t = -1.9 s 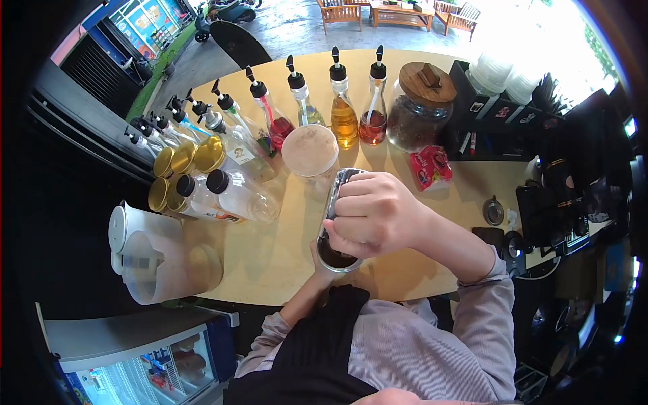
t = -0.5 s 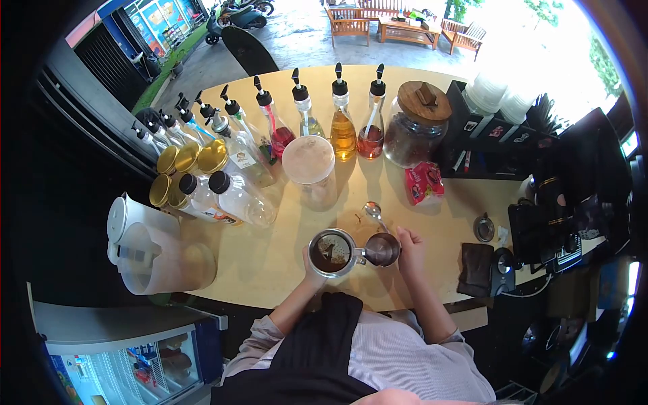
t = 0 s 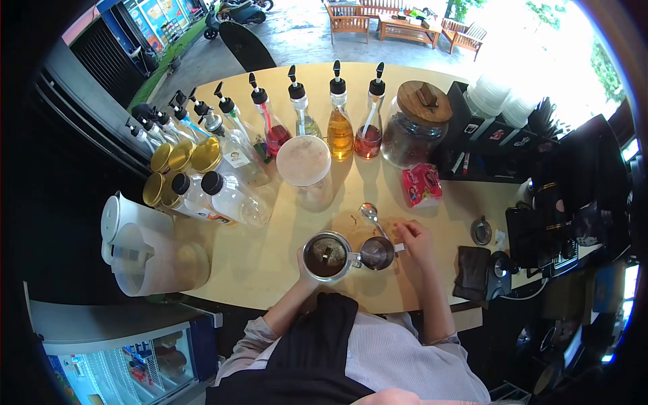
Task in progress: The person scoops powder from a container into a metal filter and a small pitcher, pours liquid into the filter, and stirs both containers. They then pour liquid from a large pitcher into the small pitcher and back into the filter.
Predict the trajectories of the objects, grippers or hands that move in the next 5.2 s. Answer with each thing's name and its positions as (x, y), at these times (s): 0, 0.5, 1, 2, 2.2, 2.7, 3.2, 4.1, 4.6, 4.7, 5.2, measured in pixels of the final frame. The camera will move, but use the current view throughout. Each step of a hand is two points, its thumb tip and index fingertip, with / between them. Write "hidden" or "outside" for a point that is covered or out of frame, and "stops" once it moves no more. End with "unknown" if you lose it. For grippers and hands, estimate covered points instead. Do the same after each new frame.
metal spoon: (375, 221) (376, 220) (381, 211) (339, 244) (337, 245) (327, 251) (336, 238) (333, 237) (331, 236) (334, 243) (334, 246)
right hand: (403, 221)/(399, 224) (392, 228)/(395, 224) (419, 211)/(402, 213) (345, 258)/(351, 251) (348, 254)/(354, 257) (338, 259)/(340, 256) (338, 218)/(342, 229) (309, 270)/(321, 255) (341, 242)/(344, 235) (340, 249)/(343, 241) (338, 255)/(342, 244)

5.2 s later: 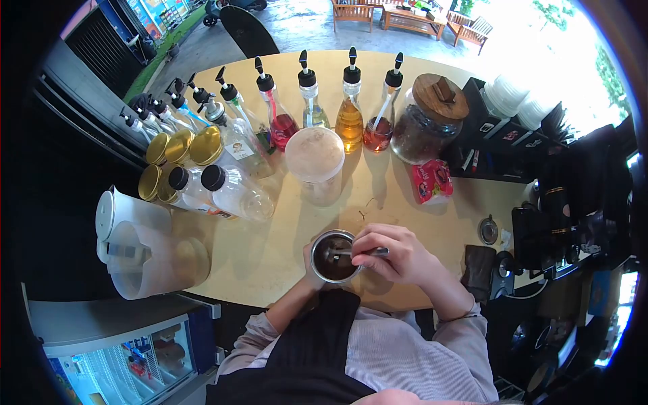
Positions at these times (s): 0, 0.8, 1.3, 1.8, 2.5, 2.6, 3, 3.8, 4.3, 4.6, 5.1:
metal spoon: (352, 253) (356, 250) (364, 276) (328, 234) (323, 248) (321, 255) (355, 264) (342, 274) (328, 280) (355, 247) (347, 263)
left hand: (340, 250)/(340, 237) (342, 252)/(342, 237) (345, 252)/(346, 236) (338, 245)/(346, 230) (314, 235)/(344, 231) (327, 244)/(343, 231) (346, 250)/(343, 235) (324, 261)/(324, 248) (335, 243)/(342, 236) stops
right hand: (354, 260)/(359, 249) (357, 261)/(364, 247) (349, 270)/(358, 263) (325, 241)/(338, 237) (324, 248)/(335, 240) (325, 255)/(330, 242) (353, 267)/(351, 252) (343, 271)/(339, 259) (337, 276)/(337, 265) (352, 253)/(345, 243) (345, 261)/(346, 253)

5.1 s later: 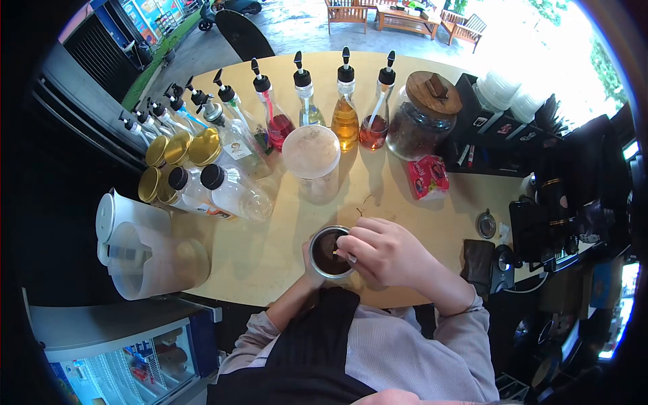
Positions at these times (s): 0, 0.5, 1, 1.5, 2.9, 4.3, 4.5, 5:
small steel pitcher: (388, 242) (388, 242) (388, 242) hidden (382, 243) (368, 236) (365, 236) (358, 244)
metal spoon: (345, 256) (342, 246) (346, 239) hidden (396, 242) stops
left hand: (336, 241)/(342, 230) (335, 239)/(343, 232) (344, 244)/(343, 235) (336, 237)/(343, 225) (328, 236)/(332, 222) (338, 238)/(333, 223) (340, 238)/(337, 224) (323, 234)/(332, 220)
right hand: (343, 254)/(343, 245) (343, 250)/(340, 245) (347, 227)/(347, 228) (313, 256)/(318, 241) (409, 235)/(407, 228) (388, 191)/(413, 214) (378, 190)/(404, 210) (354, 211)/(382, 224)

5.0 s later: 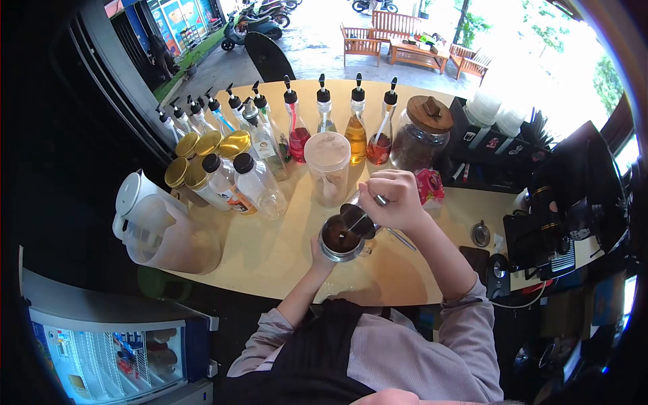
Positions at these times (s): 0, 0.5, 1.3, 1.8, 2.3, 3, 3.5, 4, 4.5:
small steel pitcher: (362, 215) (356, 210) (343, 197) (342, 207) (398, 227) (253, 254) (245, 256) stops
left hand: (331, 228)/(340, 218) (322, 228)/(338, 217) (334, 227)/(340, 219) (335, 225)/(341, 215) (312, 225)/(329, 225) (213, 265)/(228, 255) (136, 278)/(145, 260) (150, 239)/(152, 227) (124, 237)/(137, 250)
right hand: (360, 185)/(381, 198) (353, 189)/(371, 199) (336, 198)/(348, 201) (335, 230)/(344, 228) (441, 191)/(431, 203) (275, 254)/(271, 259) (250, 264)/(259, 262) (174, 274)/(197, 225) (169, 286)/(191, 240)

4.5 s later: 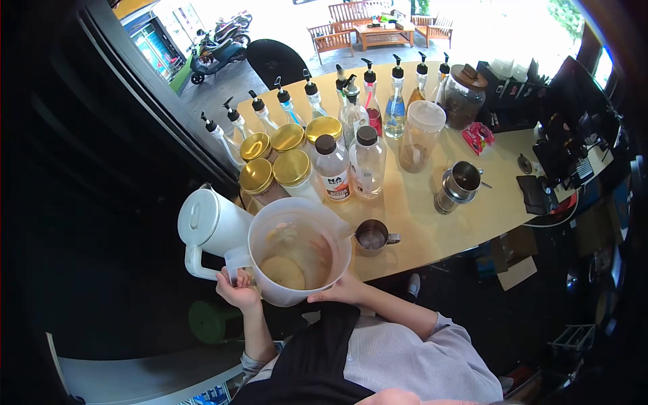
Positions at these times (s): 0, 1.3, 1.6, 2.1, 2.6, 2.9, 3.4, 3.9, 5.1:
large translucent plastic pitcher: (296, 251) (313, 251) stops
left hand: (212, 270)/(234, 280) (228, 250)/(246, 268) (231, 247)/(249, 264) (236, 247)/(253, 264) (240, 245)/(256, 264) (239, 246)/(255, 265) (237, 247)/(254, 265) stops
right hand: (309, 301)/(317, 237) (317, 295)/(324, 242) (318, 296)/(323, 242) (320, 294)/(323, 242) stops

